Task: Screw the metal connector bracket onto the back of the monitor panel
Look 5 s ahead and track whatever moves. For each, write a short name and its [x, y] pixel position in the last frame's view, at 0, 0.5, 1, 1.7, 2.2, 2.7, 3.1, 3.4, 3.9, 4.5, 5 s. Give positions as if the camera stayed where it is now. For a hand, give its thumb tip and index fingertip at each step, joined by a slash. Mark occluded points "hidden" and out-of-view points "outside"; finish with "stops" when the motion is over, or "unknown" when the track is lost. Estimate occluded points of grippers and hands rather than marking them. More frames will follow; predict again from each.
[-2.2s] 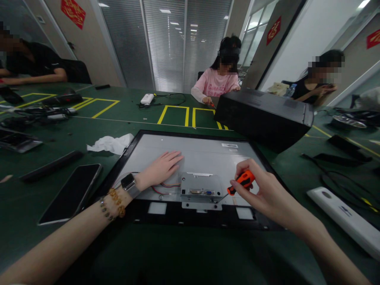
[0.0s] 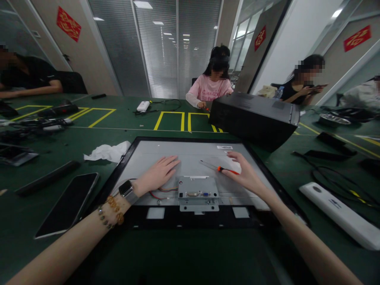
metal connector bracket: [198, 194] [198, 194] [200, 195] [199, 194] [199, 194] [200, 193] [200, 187] [196, 182] [197, 177] stops
left hand: [175, 170]/[180, 163] [183, 189]/[185, 168] [185, 206]/[190, 183] [183, 204]/[189, 181] [183, 203]/[189, 181] [184, 201]/[190, 180] [185, 196]/[189, 175] [183, 189]/[187, 171] [186, 182]/[189, 166] [184, 180]/[186, 162] [184, 180]/[187, 160]
right hand: [225, 170]/[227, 157] [215, 202]/[211, 175] [220, 201]/[219, 185] [220, 199]/[223, 191] [220, 200]/[223, 194] [221, 198]/[224, 192] [220, 193]/[223, 186] [215, 187]/[217, 180] [215, 181]/[214, 175] [214, 180]/[210, 164] [213, 179]/[208, 164]

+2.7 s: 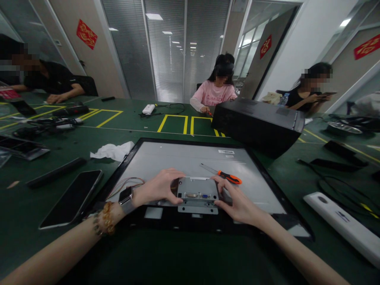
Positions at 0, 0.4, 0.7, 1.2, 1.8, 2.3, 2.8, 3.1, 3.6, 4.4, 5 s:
metal connector bracket: [198, 195] [198, 189] [195, 183] [196, 179] [196, 177] [196, 177] [196, 178] [197, 178] [196, 178] [196, 182] [201, 200]
left hand: [181, 201]/[188, 181] [182, 197]/[188, 175] [181, 189]/[186, 172] [184, 182]/[188, 167] [183, 181]/[185, 163] [183, 181]/[186, 162] [182, 181]/[186, 163] [183, 181]/[187, 163] [183, 180]/[187, 163] [181, 186]/[185, 167] [179, 210]/[185, 183]
right hand: [218, 201]/[221, 194] [217, 196]/[221, 189] [213, 189]/[215, 183] [213, 184]/[212, 177] [213, 182]/[209, 166] [212, 181]/[208, 166] [212, 182]/[207, 167] [212, 182]/[207, 167] [212, 182]/[207, 166] [213, 187]/[208, 170] [220, 206]/[213, 185]

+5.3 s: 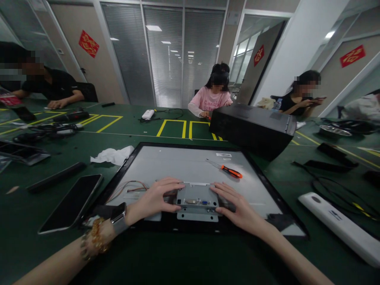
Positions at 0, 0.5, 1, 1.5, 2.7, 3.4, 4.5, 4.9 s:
left hand: [178, 208]/[185, 186] [177, 203]/[187, 185] [177, 202]/[187, 185] [178, 203]/[187, 186] [177, 202]/[186, 186] [177, 203]/[186, 188] [212, 206]/[210, 209] [212, 206]/[209, 210]
right hand: [217, 207]/[210, 187] [216, 203]/[208, 185] [215, 202]/[208, 185] [213, 203]/[207, 187] [214, 203]/[207, 186] [214, 202]/[207, 187] [234, 174]/[227, 169] [235, 174]/[229, 169]

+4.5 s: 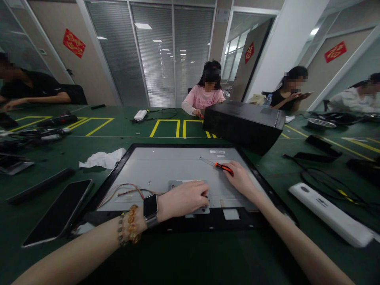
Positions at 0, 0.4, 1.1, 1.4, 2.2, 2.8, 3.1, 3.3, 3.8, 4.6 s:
left hand: [204, 204]/[202, 207] [204, 203]/[201, 207] [203, 204]/[199, 208] [203, 205]/[197, 209] [195, 203]/[196, 206] [188, 202]/[188, 206] [183, 203]/[185, 207] [180, 204]/[186, 207] [179, 203]/[180, 206] [176, 206]/[180, 207]

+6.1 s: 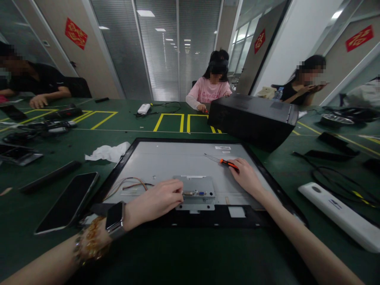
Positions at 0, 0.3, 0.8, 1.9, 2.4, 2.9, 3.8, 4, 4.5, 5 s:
orange and black screwdriver: [224, 162] [224, 161] [233, 151] [213, 172] [214, 172] [215, 177] [212, 177] [212, 177] [210, 177] [207, 176]
left hand: [180, 200]/[178, 205] [180, 186]/[181, 187] [175, 169]/[179, 161] [176, 167]/[181, 160] [176, 167]/[181, 160] [176, 168]/[181, 161] [176, 168]/[180, 161] [175, 168]/[180, 162] [175, 168]/[180, 162] [192, 164]/[202, 151]
right hand: [232, 167]/[225, 162] [232, 166]/[226, 163] [243, 142]/[241, 140] [215, 166]/[213, 155] [219, 165]/[211, 159] [221, 170]/[210, 165] [216, 173]/[206, 159] [216, 174]/[208, 158] [217, 170]/[207, 158] [212, 167]/[204, 156]

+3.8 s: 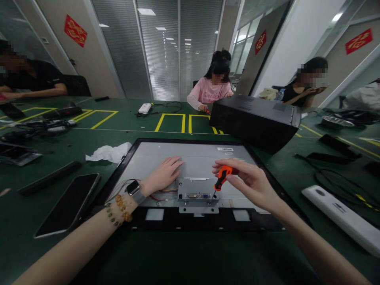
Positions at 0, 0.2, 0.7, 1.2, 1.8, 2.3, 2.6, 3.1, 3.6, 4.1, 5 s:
orange and black screwdriver: [220, 181] [219, 181] [217, 181] [215, 181] [212, 177] [212, 178] [212, 178] [206, 179] [205, 182] [204, 183] [203, 180]
left hand: [180, 170]/[184, 163] [179, 170]/[184, 163] [179, 170]/[184, 163] [201, 168]/[210, 155] [217, 170]/[223, 159] [219, 174]/[218, 166] [216, 172]/[220, 167] [207, 177]/[212, 173] [206, 175]/[209, 174] [209, 174]/[213, 179] [204, 179]/[206, 179]
right hand: [226, 178]/[216, 163] [226, 178]/[217, 162] [227, 175]/[217, 162] [221, 172]/[213, 160] [224, 168]/[220, 159] [219, 176]/[212, 165] stops

